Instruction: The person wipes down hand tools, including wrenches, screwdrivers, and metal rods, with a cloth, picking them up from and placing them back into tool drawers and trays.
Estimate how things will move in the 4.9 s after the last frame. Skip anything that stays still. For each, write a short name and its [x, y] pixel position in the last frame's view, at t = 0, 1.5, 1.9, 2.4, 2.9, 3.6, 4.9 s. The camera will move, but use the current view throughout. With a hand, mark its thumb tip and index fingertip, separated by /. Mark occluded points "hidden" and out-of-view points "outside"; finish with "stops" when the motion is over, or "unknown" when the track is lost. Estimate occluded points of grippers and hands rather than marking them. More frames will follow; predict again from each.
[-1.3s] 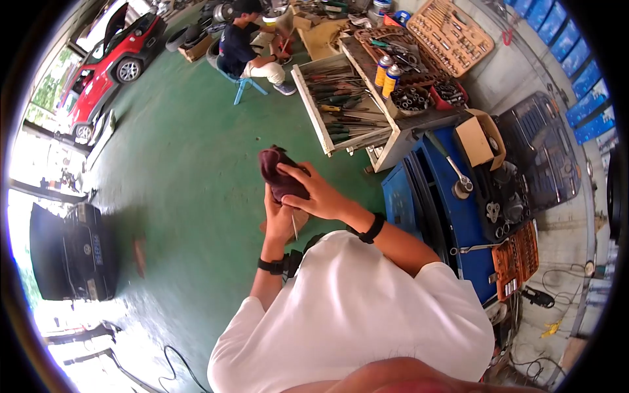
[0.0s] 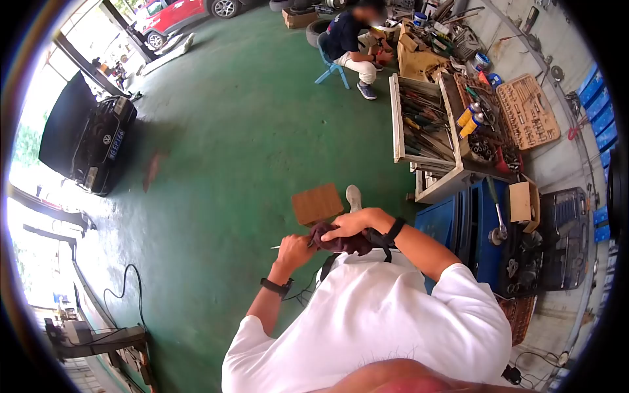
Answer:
maroon cloth: [341, 241] [436, 187] [470, 158] [492, 167] [471, 190] [465, 189] [447, 199]
thin dark-handled screwdriver: [293, 245] [400, 184] [455, 172] [455, 190] [422, 169] hidden [431, 198]
left hand: [318, 242]/[310, 244] [399, 191]/[390, 190] [453, 177]/[453, 179] [454, 185]/[440, 201] [422, 176]/[412, 188] [437, 205]/[434, 203] [438, 204]/[436, 200]
right hand: [325, 240]/[334, 236] [438, 196]/[430, 180] [465, 180]/[459, 159] [480, 182]/[482, 166] [470, 203]/[472, 192] [448, 209]/[443, 189] [447, 208]/[446, 188]

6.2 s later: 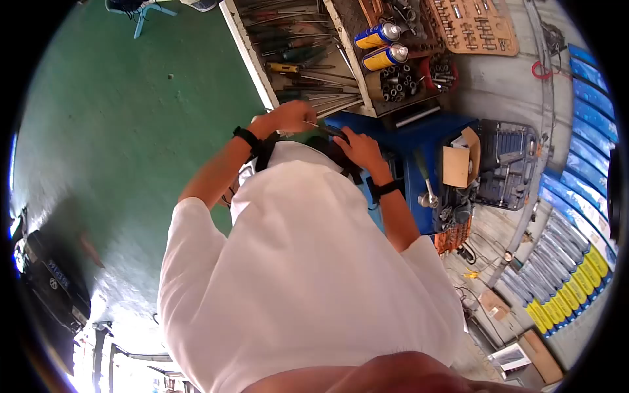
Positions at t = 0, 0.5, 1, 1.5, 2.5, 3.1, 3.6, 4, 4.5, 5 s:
maroon cloth: [332, 148] [322, 127] [319, 130] [315, 128] [316, 110] [311, 105] [212, 76] [245, 78] [256, 105] [259, 94]
thin dark-handled screwdriver: [324, 129] [310, 98] [288, 100] [298, 108] [301, 86] hidden hidden hidden hidden hidden
left hand: [311, 129]/[310, 124] [317, 98]/[308, 111] [286, 97]/[291, 106] [285, 117]/[288, 111] [285, 81]/[287, 72] [303, 115]/[315, 86] [212, 74]/[222, 66] [250, 70]/[240, 65] [259, 105]/[256, 99] [265, 79]/[260, 85]
right hand: [335, 139]/[345, 129] [319, 110]/[325, 116] [321, 116]/[328, 109] [313, 116]/[311, 98] [320, 99]/[324, 94] [319, 95]/[322, 97] [264, 105]/[262, 106] [288, 111]/[290, 110] [302, 116]/[298, 105] [295, 113]/[292, 106]

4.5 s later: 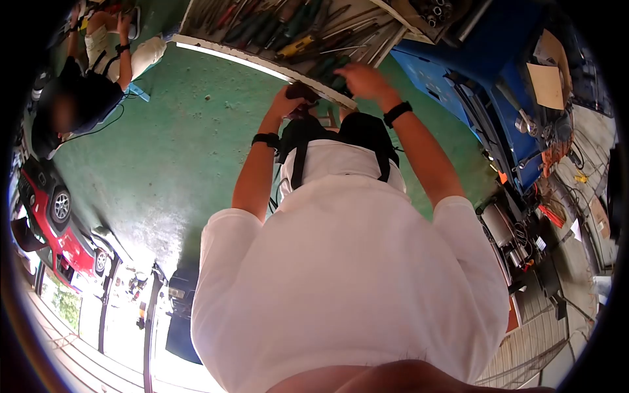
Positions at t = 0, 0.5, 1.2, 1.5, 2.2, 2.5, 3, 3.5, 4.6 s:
maroon cloth: [300, 96] [293, 92] [295, 90] [293, 92] [314, 76] [317, 69] [293, 55] [281, 119] [355, 137]
large green-handled screwdriver: hidden hidden [337, 75] [332, 80] [314, 110] [320, 104] [316, 96] hidden [371, 114]
left hand: [301, 96]/[295, 90] [286, 76]/[287, 81] [288, 73]/[287, 84] [286, 75]/[289, 87] [289, 72]/[321, 74] [314, 86]/[319, 78] [315, 69]/[312, 66] [293, 145]/[279, 136] [362, 142]/[341, 134]
right hand: [351, 83]/[340, 72] [343, 85]/[335, 79] [343, 83]/[335, 77] [329, 102]/[310, 90] [319, 157]/[296, 147] [344, 161]/[329, 154] [339, 136]/[325, 100] [313, 110]/[315, 93] [393, 105]/[387, 98]

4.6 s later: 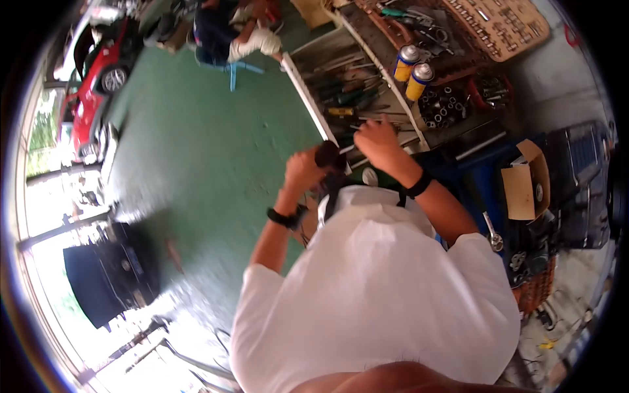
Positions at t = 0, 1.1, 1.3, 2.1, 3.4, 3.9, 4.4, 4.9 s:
maroon cloth: [329, 157] [327, 148] [322, 161] [347, 218] [341, 249] [348, 254] [336, 255] [370, 242]
large green-handled screwdriver: [348, 147] [329, 125] [330, 137] [313, 231] [304, 245] [305, 252] [306, 245] [296, 238]
left hand: [332, 163]/[322, 150] [341, 156]/[336, 143] [327, 167]/[328, 157] [330, 223]/[318, 227] [308, 249]/[303, 245] [304, 257]/[301, 254] [305, 251]/[301, 250] [295, 245]/[291, 244]
right hand: [366, 149]/[364, 143] [333, 158]/[336, 147] [324, 167]/[331, 162] [380, 207]/[384, 207] [322, 252]/[335, 235] [350, 239]/[345, 222] [327, 263]/[325, 240] [372, 236]/[372, 216]

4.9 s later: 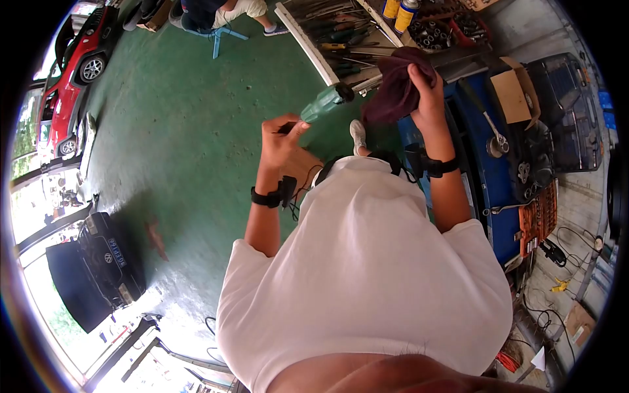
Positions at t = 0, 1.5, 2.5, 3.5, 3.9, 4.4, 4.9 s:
maroon cloth: [398, 84] [366, 91] [347, 95] [303, 69] [335, 54] [324, 65] [273, 128]
large green-handled screwdriver: [309, 115] [302, 110] [314, 88] [318, 98] [308, 78] [306, 91] [284, 156]
left hand: [309, 122]/[303, 125] [315, 116]/[300, 109] [310, 96]/[311, 101] [308, 103]/[314, 123] [314, 85]/[302, 90] [311, 99]/[303, 105] [276, 158]/[297, 172]
right hand: [401, 71]/[396, 59] [353, 98]/[366, 75] [356, 74]/[347, 67] [305, 109]/[305, 62] [316, 75]/[321, 55] [312, 76]/[309, 64] [287, 164]/[270, 132]

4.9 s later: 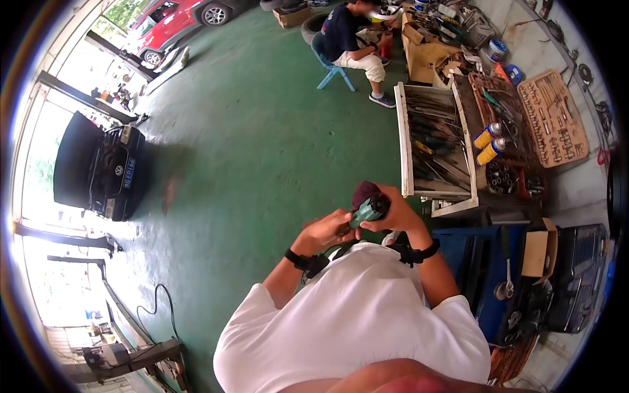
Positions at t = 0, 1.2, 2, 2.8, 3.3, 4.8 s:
maroon cloth: [369, 195] [473, 262] [458, 238] [448, 226] [417, 211] [384, 241]
large green-handled screwdriver: [358, 218] [432, 268] [426, 268] [420, 234] [396, 222] [370, 249]
left hand: [353, 216]/[358, 235] [436, 267]/[423, 275] [440, 235]/[445, 236] [426, 240]/[418, 243] [399, 232]/[391, 222] [381, 246]/[375, 235]
right hand: [363, 227]/[364, 196] [457, 272]/[467, 251] [451, 250]/[463, 239] [442, 238]/[447, 227] [417, 223]/[422, 209] [388, 252]/[387, 235]

